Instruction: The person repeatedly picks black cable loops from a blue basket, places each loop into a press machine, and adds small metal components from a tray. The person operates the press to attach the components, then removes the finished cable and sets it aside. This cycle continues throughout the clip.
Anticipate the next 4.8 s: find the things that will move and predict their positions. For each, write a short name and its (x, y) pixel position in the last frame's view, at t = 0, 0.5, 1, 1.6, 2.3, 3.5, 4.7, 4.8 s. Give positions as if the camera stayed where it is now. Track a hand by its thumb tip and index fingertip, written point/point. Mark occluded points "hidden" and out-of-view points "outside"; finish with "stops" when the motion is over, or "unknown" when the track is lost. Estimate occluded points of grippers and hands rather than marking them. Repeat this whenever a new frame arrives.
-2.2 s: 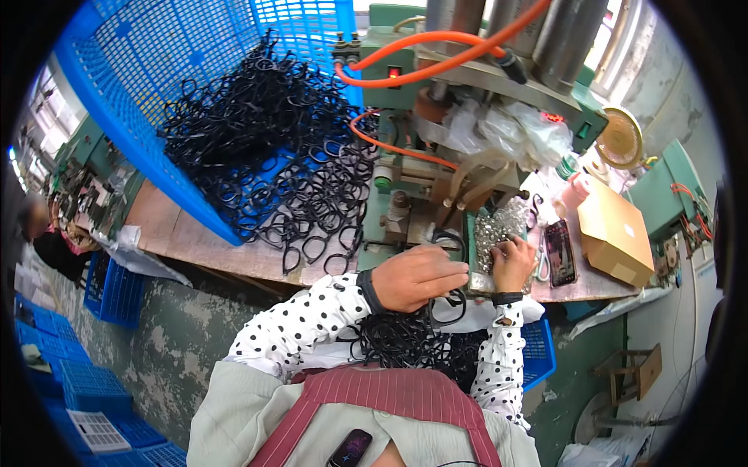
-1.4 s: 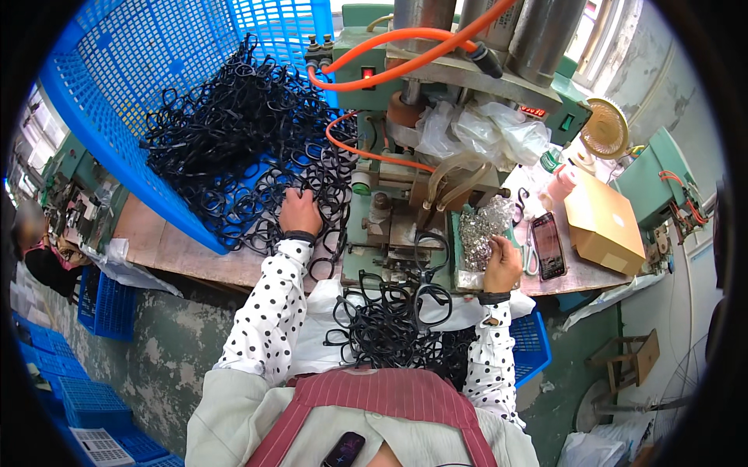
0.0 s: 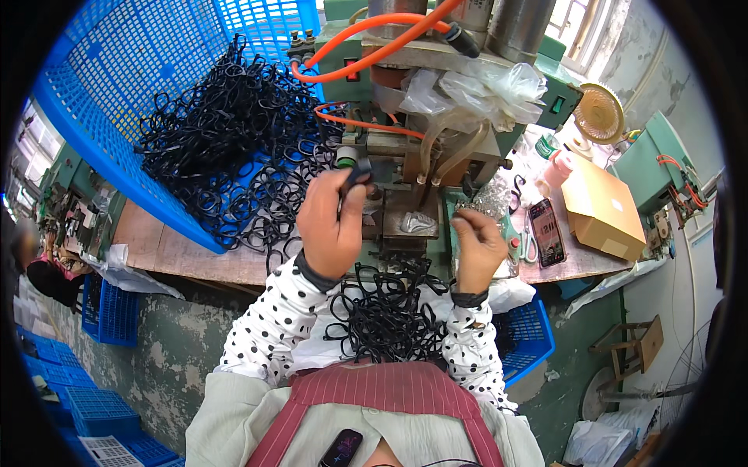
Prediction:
black plastic loop frame: (355, 177) (366, 157) (371, 195) (428, 263) (426, 269) (426, 269) hidden hidden
black plastic loop frame: hidden hidden hidden hidden hidden (308, 200) (419, 270) (419, 271)
left hand: (361, 186)/(358, 176) (361, 175)/(359, 164) (368, 219)/(383, 203) (415, 276)/(442, 266) (344, 331)/(322, 330) (321, 201)/(318, 199) (426, 287)/(443, 266) (427, 288)/(444, 267)
right hand: (454, 220)/(461, 212) (413, 215)/(439, 199) (418, 217)/(442, 188) (496, 223)/(504, 217) (496, 224)/(497, 224) (432, 222)/(442, 206) (489, 252)/(499, 248) (482, 245)/(491, 246)

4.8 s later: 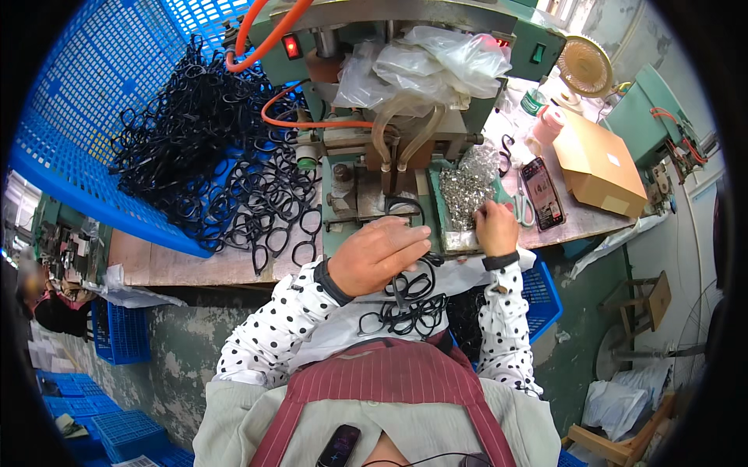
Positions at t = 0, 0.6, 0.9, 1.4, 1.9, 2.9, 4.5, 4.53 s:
black plastic loop frame: hidden (311, 219) (298, 199) (395, 218) (387, 234) (413, 247) stops
left hand: (415, 268)/(429, 244) (320, 236)/(315, 229) (299, 216)/(290, 209) (399, 249)/(421, 230) (389, 277)/(404, 257) (401, 259)/(430, 245) (282, 185)/(286, 193) (280, 186)/(283, 189)
right hand: (475, 213)/(484, 213) (491, 197)/(491, 192) (484, 201)/(484, 197) (445, 186)/(445, 172) (402, 197)/(415, 185) (470, 203)/(476, 197) (419, 202)/(425, 184) (415, 201)/(424, 180)

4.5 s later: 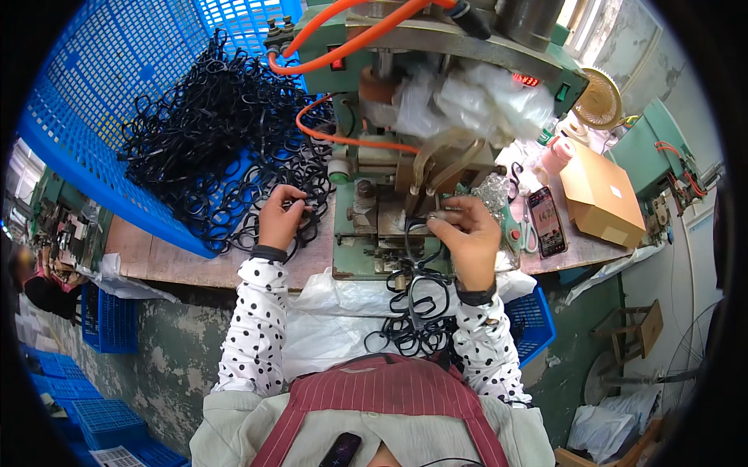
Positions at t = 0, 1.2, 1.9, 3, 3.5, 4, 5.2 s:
black plastic loop frame: (297, 203) (432, 266) (429, 266) hidden hidden hidden hidden
black plastic loop frame: hidden hidden hidden (375, 238) (429, 269) stops
left hand: (294, 195)/(296, 198) (435, 298)/(445, 264) (283, 213)/(291, 208) (381, 266)/(393, 249) (420, 281)/(444, 268) (372, 259)/(378, 246) (365, 243)/(374, 228)
right hand: (431, 223)/(441, 204) (484, 230)/(490, 227) (501, 222)/(500, 219) (416, 210)/(442, 184) (491, 236)/(500, 231) (501, 224)/(502, 223) (425, 218)/(445, 193)

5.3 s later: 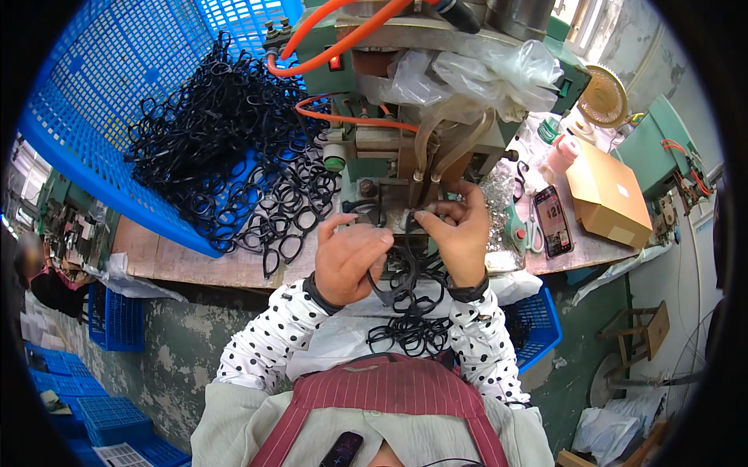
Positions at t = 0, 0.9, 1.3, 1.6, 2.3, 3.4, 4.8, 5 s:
black plastic loop frame: (383, 255) (436, 268) (431, 269) (431, 269) (431, 269) hidden hidden hidden
black plastic loop frame: hidden hidden hidden hidden (319, 200) (428, 269) (427, 269) hidden
black plastic loop frame: hidden hidden hidden hidden hidden hidden (331, 214) (343, 165)
left hand: (377, 254)/(390, 238) (421, 281)/(446, 269) (281, 188)/(271, 186) (270, 186)/(261, 192) (315, 204)/(313, 189) (419, 294)/(438, 270) (323, 209)/(316, 198) (333, 176)/(332, 165)
right hand: (422, 213)/(446, 187) (497, 222)/(501, 222) (498, 226)/(499, 220) (488, 219)/(488, 212) (428, 222)/(448, 197) (495, 223)/(498, 222) (492, 213)/(492, 207) (461, 213)/(465, 207)

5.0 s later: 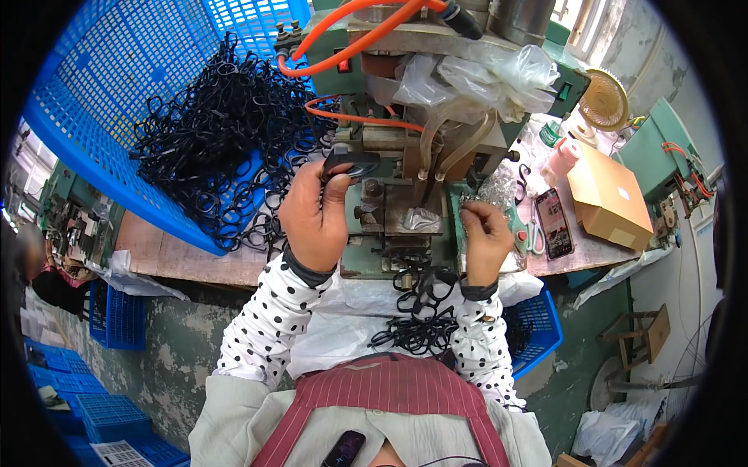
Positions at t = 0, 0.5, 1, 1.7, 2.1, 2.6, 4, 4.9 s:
black plastic loop frame: (348, 166) (346, 167) (353, 164) (434, 263) (438, 266) (434, 267) hidden hidden
black plastic loop frame: hidden hidden hidden hidden hidden hidden (344, 211) (435, 266)
left hand: (340, 175)/(339, 164) (341, 176)/(341, 166) (344, 175)/(343, 163) (423, 277)/(446, 266) (423, 277)/(447, 265) (327, 170)/(317, 161) (343, 206)/(341, 185) (421, 275)/(447, 265)
right hand: (464, 214)/(467, 207) (414, 214)/(442, 195) (420, 209)/(450, 182) (492, 204)/(505, 193) (490, 230)/(498, 228) (494, 224)/(496, 221) (428, 216)/(445, 202) (498, 235)/(507, 230)

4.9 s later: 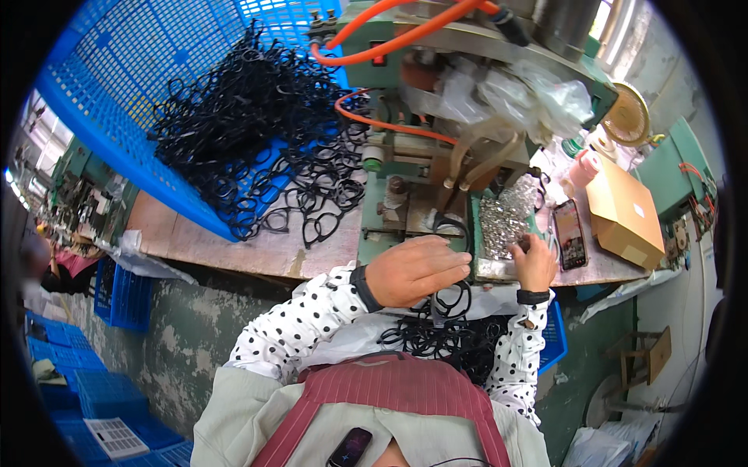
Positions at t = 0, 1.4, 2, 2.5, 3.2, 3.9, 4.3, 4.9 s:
black plastic loop frame: hidden (299, 169) (379, 158) (386, 159) (448, 270) stops
black plastic loop frame: hidden hidden (266, 224) (266, 224) (266, 224) (268, 224) (280, 226) (387, 223)
left hand: (439, 276)/(466, 269) (309, 181)/(312, 186) (379, 168)/(377, 154) (379, 175)/(380, 160) (436, 281)/(466, 269) (279, 218)/(258, 217) (296, 209)/(290, 208) (381, 229)/(389, 212)
right hand: (515, 242)/(524, 238) (500, 219)/(501, 211) (440, 215)/(465, 194) (442, 209)/(473, 187) (510, 240)/(519, 240) (523, 231)/(524, 226) (511, 227)/(512, 221) (450, 219)/(474, 195)

